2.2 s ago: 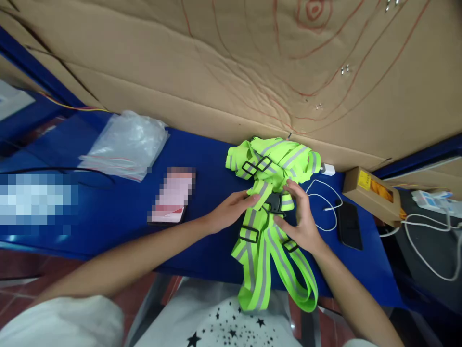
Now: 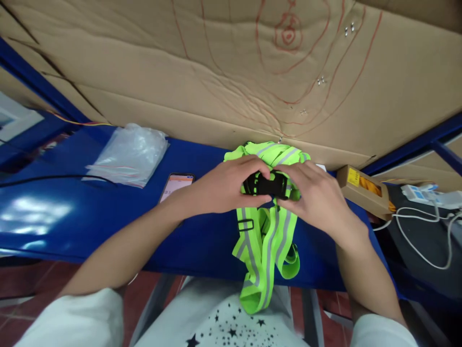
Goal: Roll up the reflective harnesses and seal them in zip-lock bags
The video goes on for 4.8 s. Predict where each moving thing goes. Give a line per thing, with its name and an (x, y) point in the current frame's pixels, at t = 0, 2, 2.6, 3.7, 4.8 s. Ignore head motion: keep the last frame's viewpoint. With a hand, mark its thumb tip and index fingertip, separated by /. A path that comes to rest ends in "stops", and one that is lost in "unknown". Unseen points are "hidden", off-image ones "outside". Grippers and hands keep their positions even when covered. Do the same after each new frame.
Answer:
neon green reflective harness: (267, 231) (257, 199) (269, 197) (277, 192) (273, 181)
left hand: (268, 198)/(268, 179) (164, 39)/(182, 43) (300, 178)/(299, 122) (297, 193)/(300, 95) (298, 177)/(301, 146)
right hand: (277, 194)/(276, 170) (419, 118)/(400, 111) (292, 161)/(290, 125) (299, 191)/(290, 142) (305, 156)/(294, 129)

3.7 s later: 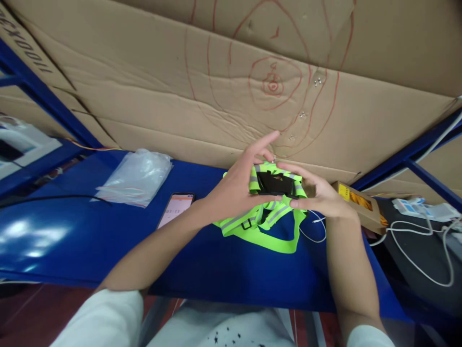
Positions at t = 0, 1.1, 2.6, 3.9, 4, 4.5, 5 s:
neon green reflective harness: (269, 207) (265, 198) (276, 185) (272, 209) (273, 206) (281, 210) (285, 206)
left hand: (285, 208)/(279, 134) (285, 194)/(287, 168) (292, 206)/(299, 191) (296, 213)/(293, 197) (295, 221)/(298, 203) (291, 231)/(298, 227) (292, 223)/(299, 217)
right hand: (288, 206)/(279, 165) (290, 177)/(281, 154) (295, 173)/(300, 153) (280, 201)/(273, 173) (276, 199)/(270, 183) (296, 208)/(285, 184) (297, 204)/(288, 178)

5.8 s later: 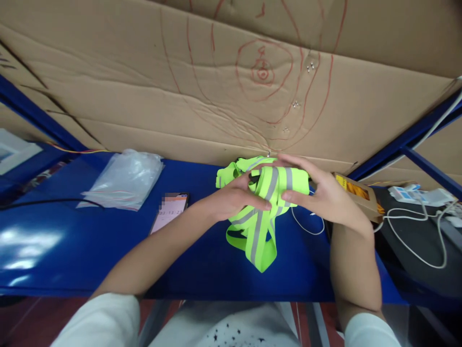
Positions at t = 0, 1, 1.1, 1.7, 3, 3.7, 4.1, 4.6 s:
neon green reflective harness: (271, 198) (260, 199) (256, 202) (251, 213) (259, 224) (253, 223) (252, 223) (258, 221)
left hand: (276, 209)/(281, 182) (253, 173)/(270, 176) (257, 175)/(270, 179) (258, 187)/(263, 185) (264, 233)/(270, 222) (263, 235)/(267, 230) (257, 241)/(266, 234) (264, 253)/(271, 239)
right hand: (280, 194)/(278, 156) (281, 183)/(253, 173) (274, 193)/(253, 176) (250, 214)/(244, 194) (265, 201)/(269, 199) (256, 226)/(255, 210) (260, 220)/(257, 206) (264, 206)/(266, 198)

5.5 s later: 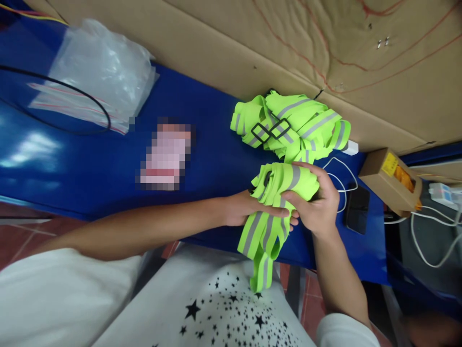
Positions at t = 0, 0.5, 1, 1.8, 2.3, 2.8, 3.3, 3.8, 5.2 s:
neon green reflective harness: (280, 193) (282, 193) (276, 193) (288, 182) (282, 177) (296, 191) (299, 192) (296, 190) (315, 186)
clear zip-lock bag: (105, 71) (105, 71) (105, 71) (105, 71) (105, 71) (105, 71) (105, 71) (120, 69) (243, 185)
left hand: (295, 219)/(297, 213) (281, 183)/(296, 187) (268, 205)/(288, 176) (277, 154)/(296, 169) (287, 181)/(287, 152) (302, 215)/(311, 167) (92, 86)/(104, 74) (144, 100)/(142, 99) (272, 224)/(289, 176)
right hand: (280, 191)/(294, 166) (300, 188)/(292, 181) (279, 200)/(285, 162) (287, 190)/(288, 170) (305, 195)/(313, 161) (300, 199)/(297, 164) (304, 189)/(302, 175) (302, 189)/(299, 176) (320, 182)/(318, 172)

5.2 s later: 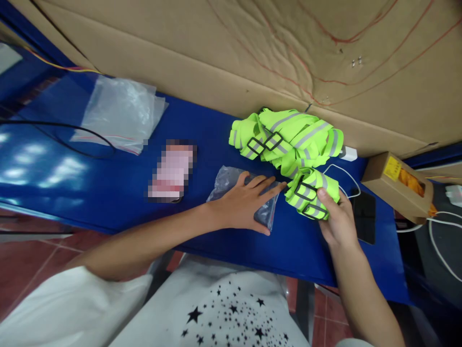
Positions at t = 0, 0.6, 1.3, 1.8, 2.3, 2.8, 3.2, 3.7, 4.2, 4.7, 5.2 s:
neon green reflective harness: (312, 194) (293, 206) (293, 203) (285, 213) (280, 212) (278, 207) (280, 244) (285, 237) (286, 234) (289, 246) (281, 233)
clear zip-lock bag: (242, 196) (238, 188) (238, 193) (232, 196) (225, 188) (232, 207) (239, 221) (247, 238) (234, 247) (230, 246) (233, 252)
left hand: (271, 234)/(285, 185) (273, 225)/(287, 178) (273, 218)/(288, 178) (278, 217)/(289, 177) (267, 198)/(284, 183) (261, 193)/(281, 183) (274, 209)/(296, 198) (269, 227)/(292, 202) (272, 248)/(285, 209) (276, 257)/(277, 250) (283, 241)/(279, 228)
right hand: (315, 189)/(314, 180) (287, 205)/(291, 196) (288, 198)/(294, 196) (284, 223)/(279, 199) (286, 216)/(274, 206) (282, 214)/(274, 203) (273, 254)/(271, 257) (289, 240)/(280, 230) (283, 244)/(279, 223) (290, 263)/(276, 238) (278, 233)/(277, 221)

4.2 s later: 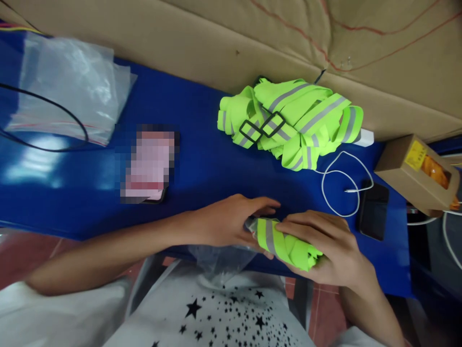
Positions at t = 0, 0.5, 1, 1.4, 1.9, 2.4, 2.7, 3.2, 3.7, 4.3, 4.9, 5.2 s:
neon green reflective harness: (287, 244) (291, 262) (282, 241) (280, 241) (271, 240) (268, 225) (273, 214) (266, 200) (255, 219) (232, 235) (236, 229) (227, 233)
clear zip-lock bag: (225, 258) (220, 261) (225, 265) (219, 258) (222, 260) (224, 248) (229, 244) (233, 236) (243, 236) (232, 229) (233, 227) (228, 230)
left hand: (271, 258)/(286, 210) (275, 279)/(276, 262) (283, 253)/(279, 231) (287, 247)/(279, 235) (288, 255)/(277, 245) (278, 245)/(290, 191) (281, 243)/(289, 183) (280, 229)/(282, 168) (284, 249)/(288, 194) (280, 200)/(266, 192) (274, 215)/(270, 180) (276, 224)/(276, 192)
right hand: (283, 254)/(279, 231) (292, 282)/(274, 254) (277, 240)/(276, 227) (284, 232)/(280, 218) (282, 225)/(275, 216) (272, 242)/(260, 216) (281, 224)/(285, 203) (306, 223)/(291, 192) (276, 238)/(270, 229) (254, 266)/(257, 241) (274, 231)/(268, 218) (267, 235)/(267, 229)

